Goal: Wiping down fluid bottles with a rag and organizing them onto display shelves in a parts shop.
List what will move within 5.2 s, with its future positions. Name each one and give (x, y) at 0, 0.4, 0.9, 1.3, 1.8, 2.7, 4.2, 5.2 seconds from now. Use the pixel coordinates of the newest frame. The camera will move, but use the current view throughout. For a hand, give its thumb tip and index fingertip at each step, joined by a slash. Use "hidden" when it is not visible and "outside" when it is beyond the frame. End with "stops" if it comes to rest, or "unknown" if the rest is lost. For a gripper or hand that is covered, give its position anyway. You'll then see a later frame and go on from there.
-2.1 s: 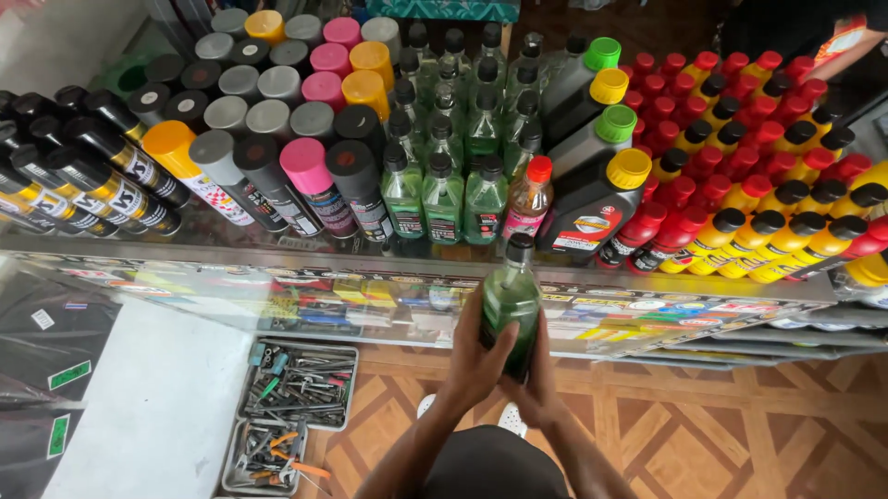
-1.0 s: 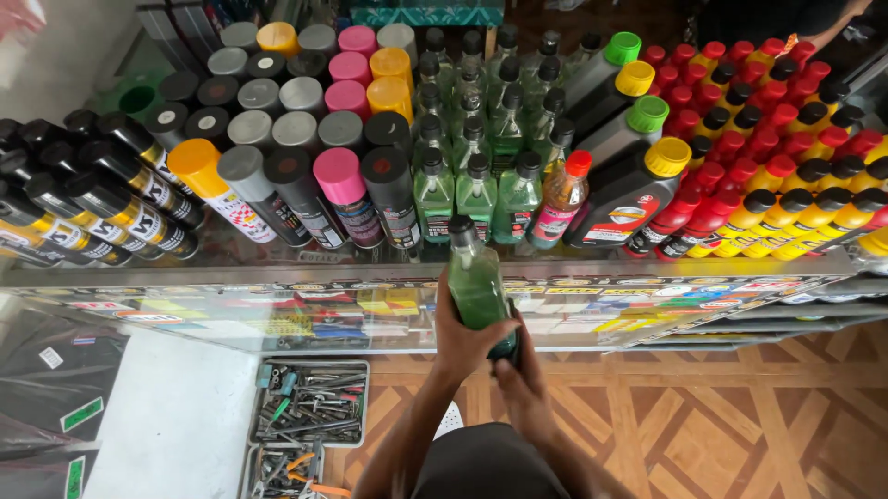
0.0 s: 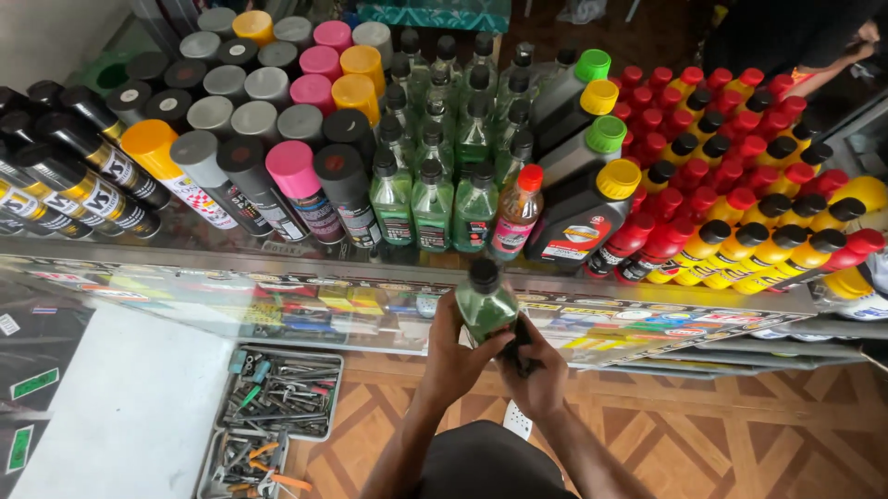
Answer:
green fluid bottle with black cap: (490, 310) (512, 307) (522, 320) (470, 300) (490, 285) (488, 245) (472, 303) (513, 309)
dark rag: (520, 349) (531, 262) (544, 281) (510, 311) hidden hidden (522, 329) (539, 286)
left hand: (504, 339)/(475, 288) (512, 343)/(503, 295) (519, 342)/(498, 297) (455, 321)/(452, 293) (479, 314)/(481, 285) (472, 279)/(464, 245) (489, 329)/(476, 280) (528, 330)/(504, 286)
right hand: (524, 354)/(509, 308) (512, 348)/(530, 282) (534, 359)/(545, 292) (509, 374)/(520, 316) (506, 323)/(530, 256) (498, 259)/(510, 192) (528, 338)/(517, 318) (522, 329)/(517, 302)

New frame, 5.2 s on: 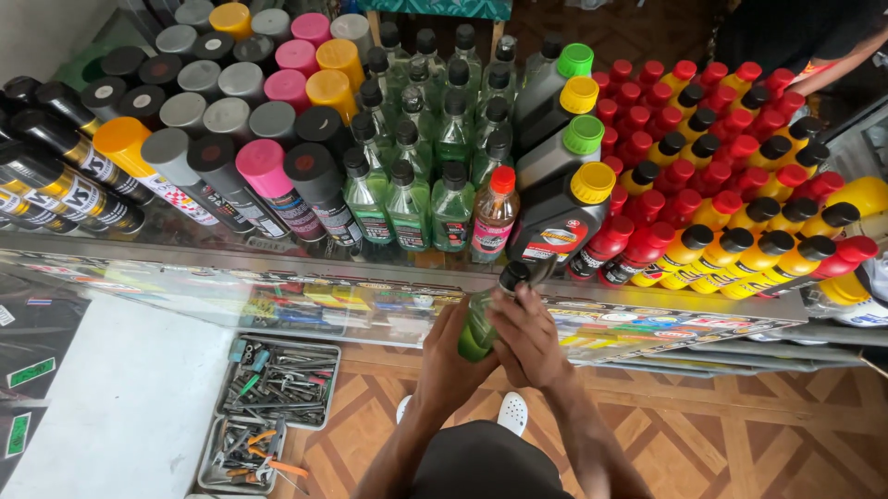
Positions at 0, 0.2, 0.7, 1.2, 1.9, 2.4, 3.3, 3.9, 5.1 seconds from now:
green fluid bottle with black cap: (486, 319) (484, 325) (490, 343) (481, 341) (479, 274) (497, 291) (387, 88) (445, 82) (447, 153)
dark rag: (514, 296) (517, 286) (507, 271) (538, 281) (508, 320) (500, 353) (513, 64) (489, 21) (472, 125)
left hand: (501, 340)/(478, 295) (511, 348)/(487, 300) (499, 360)/(501, 322) (487, 355)/(496, 324) (495, 287)/(472, 246) (487, 301)/(490, 240) (420, 124)/(412, 31) (454, 117)/(465, 52) (445, 156)/(466, 110)
right hand: (493, 340)/(489, 312) (516, 344)/(495, 330) (522, 316)/(512, 244) (512, 311)/(536, 262) (477, 343)/(499, 281) (553, 356)/(487, 331) (476, 87)/(461, 15) (473, 58)/(480, 40) (461, 151)/(460, 137)

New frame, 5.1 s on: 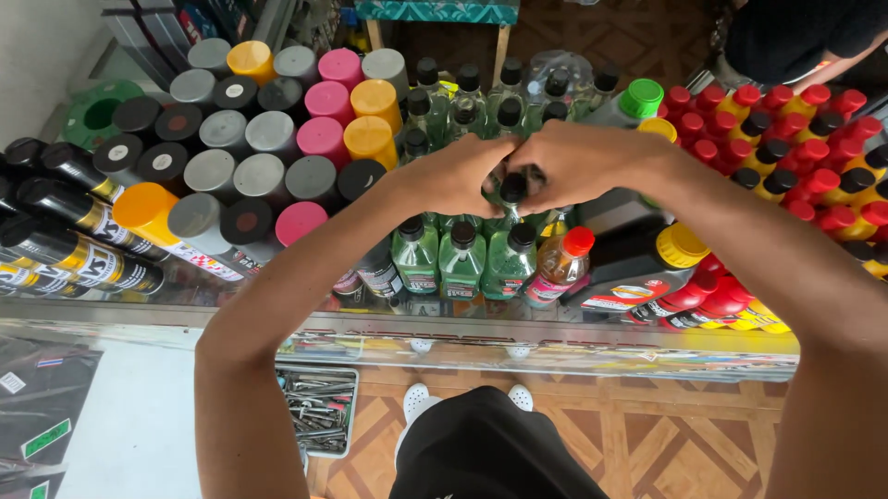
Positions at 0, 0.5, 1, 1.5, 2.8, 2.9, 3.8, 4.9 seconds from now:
green fluid bottle with black cap: hidden hidden (513, 114) (496, 164) (518, 365) (526, 377) (451, 394) (546, 392)
dark rag: (531, 176) hidden hidden hidden (552, 386) (546, 385) (492, 377) hidden
left hand: (501, 210)/(521, 158) (480, 166)/(487, 133) (482, 152)/(477, 61) (497, 213)/(521, 126) (504, 368)/(495, 326) (518, 378)/(508, 336) (464, 379)/(449, 343) (557, 413)/(535, 383)
right hand: (523, 207)/(515, 187) (527, 173)/(502, 159) (542, 81)/(524, 56) (613, 62)/(633, 71) (507, 498)/(523, 420) (512, 476)/(543, 396) (440, 476)/(457, 407) (540, 441)/(564, 358)

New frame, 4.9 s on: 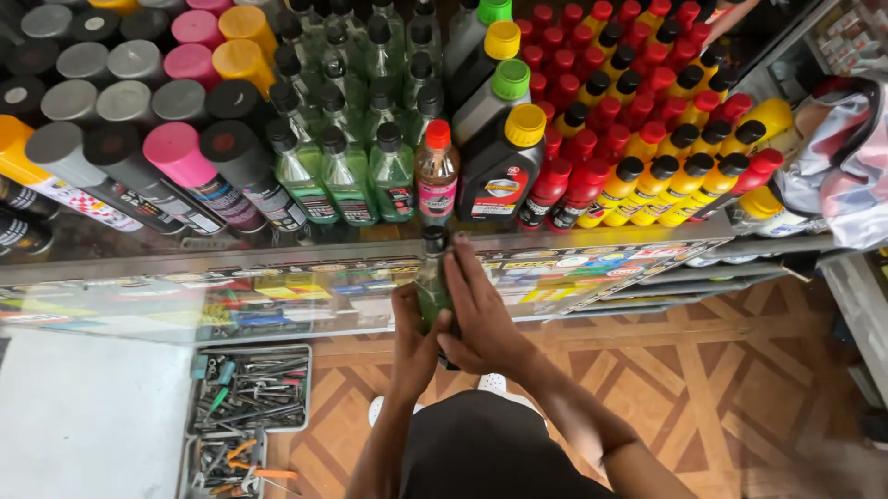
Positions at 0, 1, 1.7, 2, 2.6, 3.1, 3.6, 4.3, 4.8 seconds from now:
green fluid bottle with black cap: (436, 291) (375, 266) (401, 275) (409, 265) (408, 272) (398, 270) (423, 269) (398, 270) (388, 273)
dark rag: hidden (409, 330) (432, 333) (419, 331) (425, 328) (430, 325) (441, 305) (427, 314) (418, 329)
left hand: (447, 309)/(427, 286) (349, 272)/(362, 243) (428, 292)/(374, 242) (414, 281)/(394, 247) (396, 288)/(389, 248) (422, 291)/(378, 247) (425, 292)/(396, 247) (395, 291)/(382, 247) (381, 286)/(372, 247)
right hand: (434, 335)/(446, 256) (407, 381)/(420, 310) (407, 359)/(437, 283) (419, 316)/(437, 245) (414, 285)/(413, 228) (423, 344)/(432, 285) (435, 315)/(446, 258) (422, 333)/(426, 274) (415, 340)/(417, 285)

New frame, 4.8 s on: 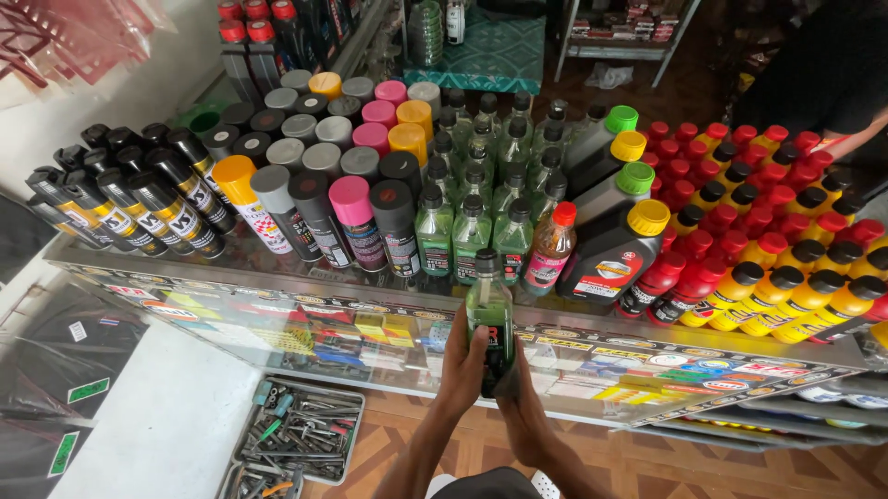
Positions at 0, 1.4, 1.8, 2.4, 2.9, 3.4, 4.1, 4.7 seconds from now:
green fluid bottle with black cap: (488, 322) (520, 312) (515, 317) (512, 302) (494, 311) (486, 328) (506, 344) (517, 386)
dark rag: (505, 381) (532, 312) (544, 352) (538, 363) (533, 351) (549, 367) (537, 318) (566, 338)
left hand: (483, 331)/(480, 294) (519, 333)/(498, 281) (516, 325)/(513, 293) (546, 333)/(489, 276) (511, 331)/(486, 292) (520, 359)/(489, 308) (535, 378)/(496, 324) (535, 417)/(528, 366)
right hand: (501, 391)/(511, 339) (513, 332)/(538, 280) (517, 378)/(508, 362) (502, 379)/(509, 342) (521, 360)/(510, 360) (546, 360)/(553, 356) (511, 348)/(535, 295) (534, 343)/(541, 319)

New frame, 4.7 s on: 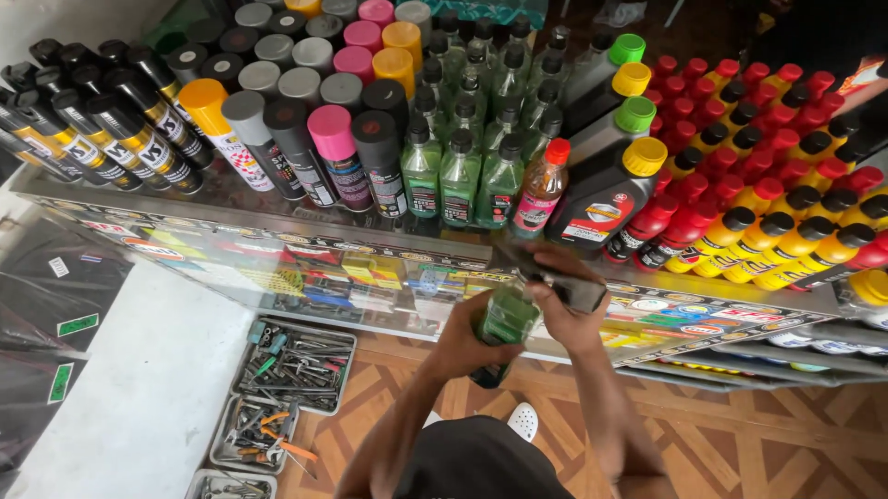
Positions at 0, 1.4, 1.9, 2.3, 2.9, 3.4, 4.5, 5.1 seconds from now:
green fluid bottle with black cap: (505, 326) (560, 214) (581, 43) (553, 6) (526, 57) (514, 91) (507, 107) (507, 107)
green fluid bottle with black cap: (509, 80) (509, 80) hidden hidden hidden hidden (516, 81) (522, 47)
dark rag: (558, 280) (600, 298) (706, 64) (637, 13) (556, 2) (571, 106) (535, 58) (531, 16)
left hand: (521, 356)/(517, 307) (594, 242)/(565, 184) (615, 50)/(590, 1) (581, 16)/outside (534, 84)/(527, 51) (511, 112)/(528, 65) (494, 67)/(507, 24) (515, 57)/outside
right hand: (525, 284)/(534, 260) (583, 268)/(567, 255) (656, 29)/outside outside (540, 24)/(539, 5) (523, 86)/(524, 72) (537, 81)/(525, 56) (532, 40)/(530, 16)

